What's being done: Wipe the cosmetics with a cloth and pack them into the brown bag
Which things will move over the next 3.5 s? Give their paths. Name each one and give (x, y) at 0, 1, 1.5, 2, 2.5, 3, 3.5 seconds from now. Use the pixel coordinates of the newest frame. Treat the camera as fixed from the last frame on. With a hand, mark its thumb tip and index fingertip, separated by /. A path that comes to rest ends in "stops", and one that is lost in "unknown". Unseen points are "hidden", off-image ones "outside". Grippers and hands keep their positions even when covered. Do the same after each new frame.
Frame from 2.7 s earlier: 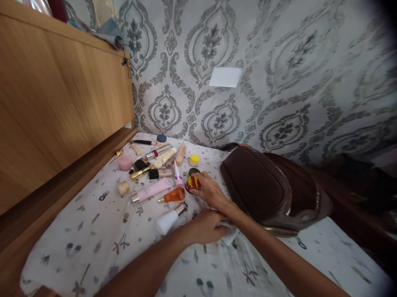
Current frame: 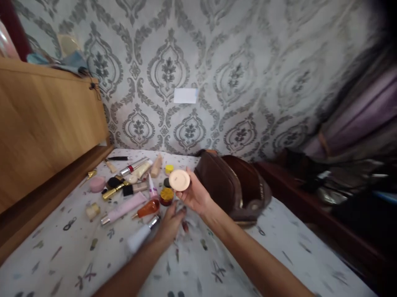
cream jar with blue lid: (179, 180) (204, 222) (204, 215) (186, 202) (192, 199) hidden hidden
red jar with gold lid: (166, 196) (166, 196) (166, 196) (166, 196) (164, 196) (182, 204) (202, 217)
white wiping cloth: (184, 218) (186, 232) (195, 233) (165, 195) (150, 197) (180, 198) (195, 234)
left hand: (186, 208)/(184, 200) (193, 230)/(182, 209) (192, 208)/(196, 218) (159, 185)/(160, 190) (148, 185)/(149, 182) (178, 205)/(185, 194) (189, 202)/(192, 198)
right hand: (183, 170)/(175, 175) (208, 226)/(205, 206) (205, 220)/(208, 200) (185, 207)/(183, 192) (165, 204)/(166, 194) (176, 212)/(176, 204) (203, 229)/(209, 209)

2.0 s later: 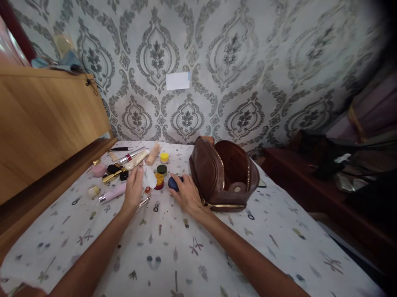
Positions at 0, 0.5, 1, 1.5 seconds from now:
red jar with gold lid: (159, 181) (155, 180) (164, 184) (178, 194)
white wiping cloth: (148, 177) (135, 177) (155, 177) (169, 208)
left hand: (142, 167)/(145, 172) (132, 167)/(135, 166) (152, 183)/(161, 174) (164, 180)/(171, 178)
right hand: (171, 189)/(171, 175) (154, 186)/(155, 178) (154, 189)/(156, 183) (172, 202)/(181, 186)

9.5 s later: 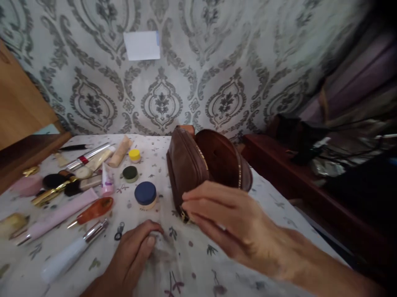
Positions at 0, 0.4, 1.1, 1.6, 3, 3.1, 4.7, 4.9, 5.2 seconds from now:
cream jar with blue lid: (146, 196) (146, 196) (146, 196) (146, 196) (138, 203) (144, 205) hidden (141, 207) (142, 206)
white wiping cloth: (161, 246) (154, 247) (155, 247) (155, 246) (114, 201) (135, 206) (132, 192) (132, 190) (135, 195)
left hand: (155, 233)/(163, 240) (149, 230)/(158, 239) (149, 224)/(155, 230) (148, 228)/(156, 235) (103, 201)/(117, 189) (130, 209)/(140, 192) (131, 188)/(132, 184) (129, 186)/(129, 183) (138, 190)/(141, 181)
right hand: (192, 210)/(180, 216) (192, 183)/(176, 175) (194, 159)/(197, 156) (197, 167)/(194, 166) (132, 214)/(136, 191) (136, 212)/(135, 197) unknown

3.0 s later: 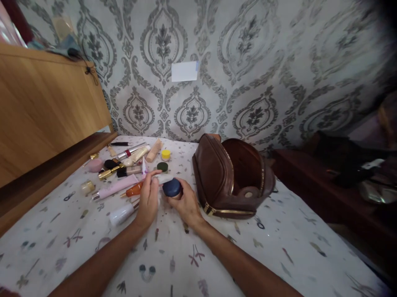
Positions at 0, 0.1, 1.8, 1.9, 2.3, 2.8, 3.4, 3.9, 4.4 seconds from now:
white wiping cloth: (161, 180) (174, 187) (167, 180) (167, 179) (172, 181) (174, 188) (169, 175) (164, 179) (164, 179)
left hand: (156, 177)/(162, 173) (172, 188)/(177, 179) (168, 176)/(167, 175) (167, 175)/(164, 174) (176, 177)/(176, 173) (184, 184)/(177, 178) (172, 172)/(171, 170) (165, 170)/(168, 176) (165, 171)/(168, 171)

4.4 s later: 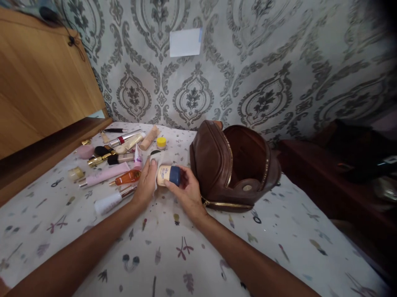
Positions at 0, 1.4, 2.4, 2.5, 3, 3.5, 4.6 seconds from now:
white wiping cloth: (154, 167) (157, 162) (167, 166) (167, 166) (159, 162) (159, 161) (164, 164)
left hand: (155, 159)/(160, 159) (156, 158)/(160, 163) (166, 169)/(169, 159) (166, 168)/(169, 160) (156, 159)/(160, 153) (158, 160)/(160, 158) (164, 168)/(168, 159)
right hand: (165, 181)/(175, 168) (162, 186)/(172, 172) (166, 181)/(174, 175) (165, 182)/(172, 174) (164, 183)/(170, 177) (169, 180)/(169, 173) (176, 172)/(173, 172)

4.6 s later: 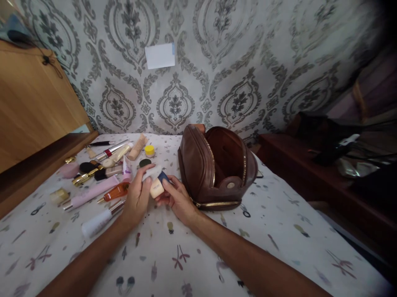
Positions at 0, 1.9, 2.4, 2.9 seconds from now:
cream jar with blue lid: (159, 185) (154, 187) (162, 175) (180, 174)
white wiping cloth: (151, 173) hidden hidden (151, 198)
right hand: (163, 180)/(162, 179) (147, 204)/(158, 175) (157, 195)/(162, 155) (177, 184)/(175, 159)

